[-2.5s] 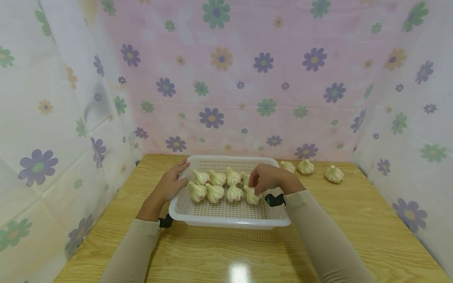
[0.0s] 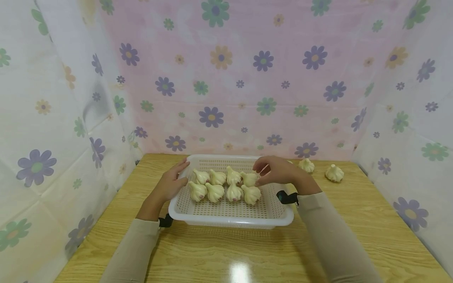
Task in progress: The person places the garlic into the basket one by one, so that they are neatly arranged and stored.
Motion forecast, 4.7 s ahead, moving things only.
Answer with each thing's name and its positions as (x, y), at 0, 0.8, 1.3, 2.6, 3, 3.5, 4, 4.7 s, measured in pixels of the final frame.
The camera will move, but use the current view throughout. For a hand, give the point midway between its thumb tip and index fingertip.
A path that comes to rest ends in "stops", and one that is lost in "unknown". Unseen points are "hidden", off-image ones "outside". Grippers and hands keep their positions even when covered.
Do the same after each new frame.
white garlic bulb: (335, 175) (335, 175) hidden (333, 173) (333, 175) (330, 178) (327, 181) (323, 174)
right hand: (259, 178) (288, 157) (315, 152) (338, 169) (338, 171) (336, 174) (332, 178) (329, 172)

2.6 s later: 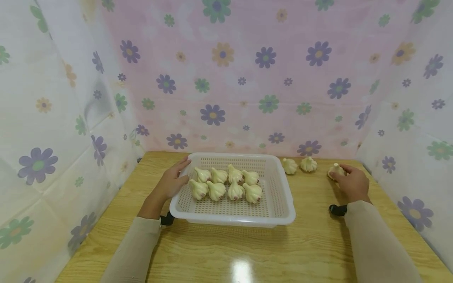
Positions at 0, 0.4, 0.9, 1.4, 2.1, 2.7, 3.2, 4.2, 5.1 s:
white garlic bulb: (335, 172) (336, 174) (333, 177) (330, 180) (326, 173) (320, 162) (316, 158) (278, 153) (240, 168)
right hand: (341, 168) (341, 170) (339, 173) (334, 176) (331, 170) (325, 161) (321, 157) (280, 151) (242, 167)

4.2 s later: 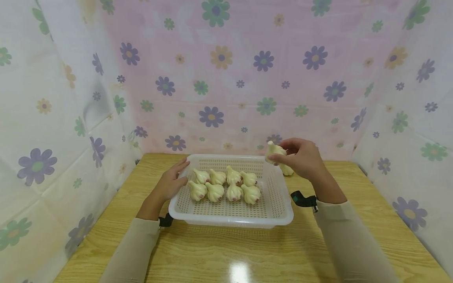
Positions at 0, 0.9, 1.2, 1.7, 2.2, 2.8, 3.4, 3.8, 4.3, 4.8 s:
white garlic bulb: (276, 154) (239, 168) (232, 175) (217, 191) (208, 198) (202, 201) (197, 206) (198, 206) (196, 209) (195, 210)
right hand: (278, 153) (241, 169) (233, 174) (220, 190) (210, 197) (204, 199) (201, 204) (203, 205) stops

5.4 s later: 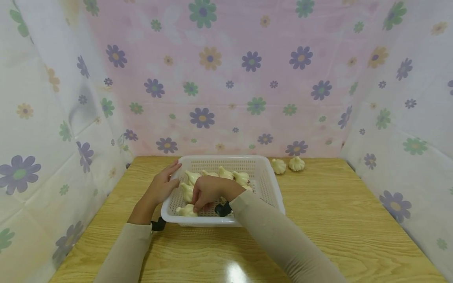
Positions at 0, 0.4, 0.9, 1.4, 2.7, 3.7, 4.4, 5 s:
white garlic bulb: (279, 167) (279, 167) (279, 167) (279, 167) (279, 167) (278, 167) (279, 174) (280, 176)
right hand: (198, 211) (196, 204) (204, 187) (231, 156) (280, 159) (281, 165) (282, 173) (282, 174)

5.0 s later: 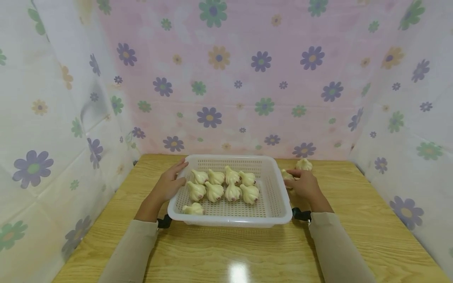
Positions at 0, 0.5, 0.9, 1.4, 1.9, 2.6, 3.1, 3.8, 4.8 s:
white garlic bulb: (287, 178) (288, 176) (288, 170) (288, 164) (288, 158) (257, 160) (237, 181) (227, 193) (217, 204)
right hand: (289, 176) (292, 174) (293, 167) (295, 160) (295, 154) (260, 157) (238, 179) (226, 192) (217, 201)

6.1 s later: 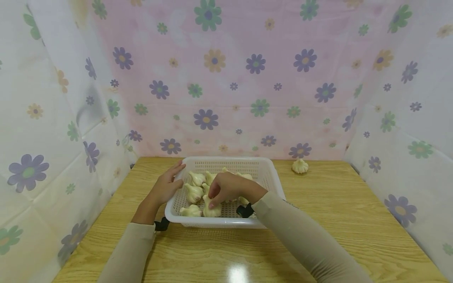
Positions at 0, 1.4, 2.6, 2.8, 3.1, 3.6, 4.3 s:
right hand: (213, 206) (214, 204) (250, 164) (258, 160) (272, 153) (303, 151) (303, 163)

